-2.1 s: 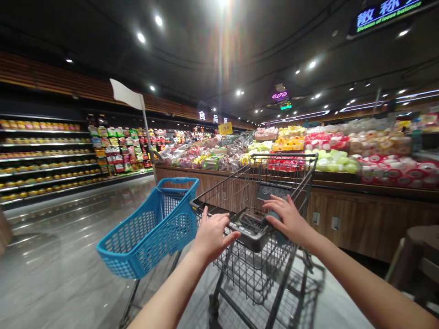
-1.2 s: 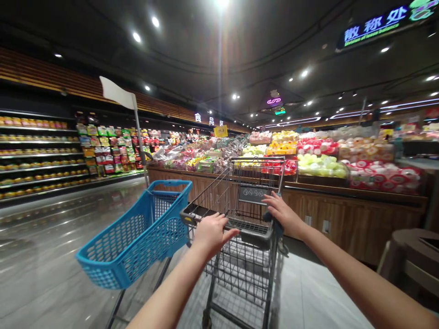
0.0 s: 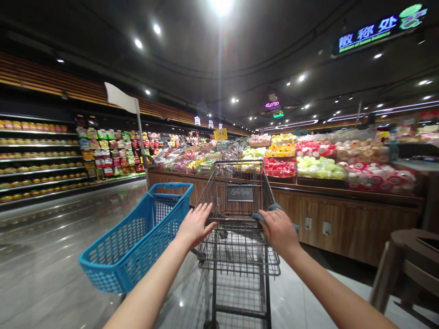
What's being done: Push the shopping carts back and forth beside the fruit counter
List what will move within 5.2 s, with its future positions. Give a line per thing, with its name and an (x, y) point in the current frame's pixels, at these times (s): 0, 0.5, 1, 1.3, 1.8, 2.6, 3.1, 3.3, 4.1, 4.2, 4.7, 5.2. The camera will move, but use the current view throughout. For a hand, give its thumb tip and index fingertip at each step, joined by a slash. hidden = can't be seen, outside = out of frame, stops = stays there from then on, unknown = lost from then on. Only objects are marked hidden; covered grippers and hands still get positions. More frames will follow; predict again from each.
black wire shopping cart: (239, 228) (238, 229) (249, 232) (251, 232) (248, 233) (258, 235) (256, 234) (257, 235) (255, 234) (257, 233) stops
blue-gray cleaning cloth: (273, 217) (274, 224) (285, 223) (287, 221) (272, 225) (293, 223) (279, 225) (286, 225) (283, 225) (282, 224) (295, 225) (302, 224)
left hand: (216, 221)/(212, 205) (221, 220)/(218, 206) (234, 225)/(233, 209) (239, 225)/(235, 209) (235, 228)/(232, 208) (244, 231)/(242, 218) (239, 229)/(237, 219) (242, 230)/(239, 221) (240, 228)/(239, 222) (238, 228)/(237, 224) (248, 232)/(246, 231) (246, 231)/(248, 226)
right hand: (260, 221)/(257, 213) (245, 227)/(240, 212) (273, 231)/(274, 212) (284, 225)/(280, 214) (259, 229)/(256, 216) (294, 226)/(289, 214) (278, 233)/(272, 218) (292, 230)/(284, 218) (279, 232)/(274, 216) (279, 232)/(273, 217) (304, 226)/(297, 216) (302, 225)/(294, 213)

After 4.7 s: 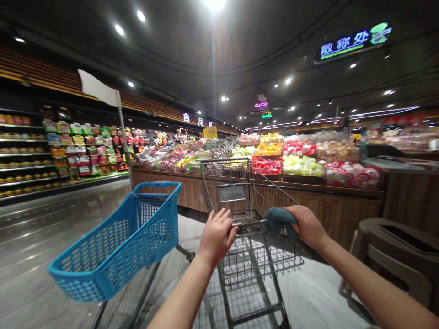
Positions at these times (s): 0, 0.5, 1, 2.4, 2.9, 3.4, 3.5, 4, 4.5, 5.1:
blue-gray cleaning cloth: (281, 219) (287, 218) (279, 219) (271, 221) (266, 220) (286, 220) (275, 222) (264, 220) (253, 223) (268, 223)
left hand: (236, 228)/(235, 227) (234, 227)/(237, 222) (233, 228)/(233, 226) (229, 227)/(231, 222) (231, 228)/(233, 220) (238, 227)/(235, 215) (237, 227)/(235, 214) (230, 226)/(228, 213) (237, 229)/(234, 213) (250, 232)/(245, 215)
right hand: (288, 220)/(282, 210) (286, 219)/(280, 208) (283, 223)/(277, 211) (255, 227)/(249, 214) (273, 223)/(264, 212) (269, 222)/(265, 212) (258, 226)/(253, 214) (267, 224)/(257, 213) (259, 230)/(247, 218) (264, 233)/(255, 217)

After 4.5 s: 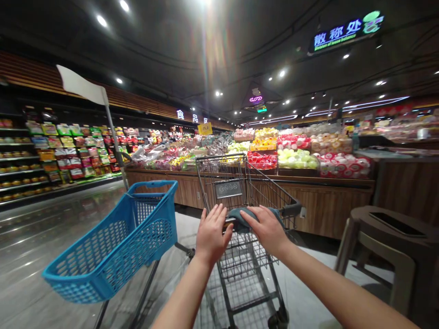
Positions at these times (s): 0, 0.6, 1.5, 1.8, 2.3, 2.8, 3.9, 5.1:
black wire shopping cart: (244, 226) (250, 223) (262, 217) (261, 218) (249, 219) (246, 216) (237, 220) (226, 214)
blue-gray cleaning cloth: (248, 218) (262, 217) (302, 210) (303, 209) (281, 215) (280, 207) (269, 211) (251, 205)
left hand: (232, 224)/(229, 209) (245, 227)/(240, 210) (250, 211)/(244, 212) (251, 212)/(245, 214) (245, 213)/(246, 202) (248, 204)/(243, 211) (226, 210)/(231, 210) (219, 201)/(224, 200)
right hand: (254, 225)/(242, 213) (258, 226)/(250, 212) (312, 217)/(304, 203) (311, 213)/(303, 200) (290, 225)/(281, 211) (288, 210)/(280, 200) (277, 212)/(269, 202) (256, 207)/(249, 201)

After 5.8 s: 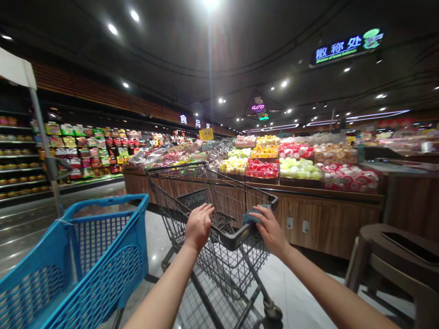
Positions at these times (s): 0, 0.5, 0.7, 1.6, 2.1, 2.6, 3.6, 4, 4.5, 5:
black wire shopping cart: (219, 228) (218, 232) (219, 232) (219, 232) (218, 232) (219, 234) (215, 236) (219, 231) (221, 228) (231, 224)
blue-gray cleaning cloth: (252, 218) (255, 219) (242, 227) (246, 225) (258, 215) (248, 229) (239, 231) (246, 232) (257, 224) (288, 215)
left hand: (208, 216)/(215, 210) (206, 218)/(213, 211) (204, 218)/(213, 212) (205, 218)/(213, 213) (207, 218)/(216, 213) (208, 219)/(216, 214) (216, 219)/(222, 215) (220, 215)/(223, 218) (218, 203)/(214, 214) (205, 216)/(203, 201)
right hand: (257, 224)/(250, 215) (260, 217)/(253, 212) (250, 230)/(242, 221) (251, 231)/(243, 222) (264, 216)/(258, 210) (254, 229)/(246, 219) (233, 253)/(223, 241) (248, 244)/(238, 232) (262, 231)/(254, 223) (286, 213)/(285, 207)

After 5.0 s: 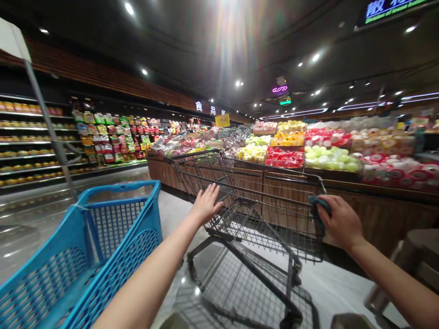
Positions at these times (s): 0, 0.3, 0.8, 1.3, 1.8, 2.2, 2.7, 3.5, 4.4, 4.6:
black wire shopping cart: (250, 212) (250, 209) (239, 214) (214, 217) (187, 221) (183, 226) (191, 225) stops
blue-gray cleaning cloth: (319, 208) (320, 208) (333, 206) (306, 210) (261, 204) (248, 204) (266, 205) (271, 204) (272, 204) (252, 206)
left hand: (224, 203)/(221, 188) (235, 187)/(233, 187) (235, 192)/(231, 201) (221, 198)/(221, 191) (211, 199)/(210, 204) (208, 203)/(208, 205) (194, 201)/(194, 205) (192, 199)/(192, 207) stops
right hand: (316, 206)/(315, 199) (318, 207)/(316, 200) (335, 207)/(331, 200) (286, 211)/(281, 197) (253, 202)/(249, 193) (253, 205)/(250, 195) (259, 202)/(256, 194) (265, 201)/(262, 194) (267, 201)/(263, 192) (244, 204)/(241, 193)

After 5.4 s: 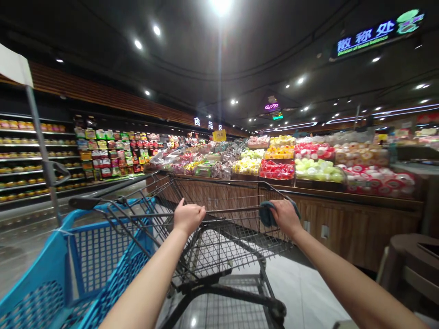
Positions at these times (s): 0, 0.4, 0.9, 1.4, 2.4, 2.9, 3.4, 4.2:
black wire shopping cart: (204, 233) (210, 233) (212, 234) (213, 233) (221, 235) (217, 236) stops
blue-gray cleaning cloth: (274, 213) (252, 216) (286, 216) (260, 217) (264, 218) (273, 219) (271, 218) (283, 217)
left hand: (205, 207)/(203, 218) (213, 207)/(211, 217) (214, 207)/(212, 216) (214, 207)/(212, 217) (220, 209)/(220, 218) (218, 209)/(217, 218) stops
right hand: (271, 208)/(269, 204) (245, 213)/(243, 205) (287, 212)/(284, 205) (254, 213)/(252, 206) (258, 216)/(255, 206) (275, 216)/(273, 208) (261, 215)/(259, 205) (283, 214)/(281, 207)

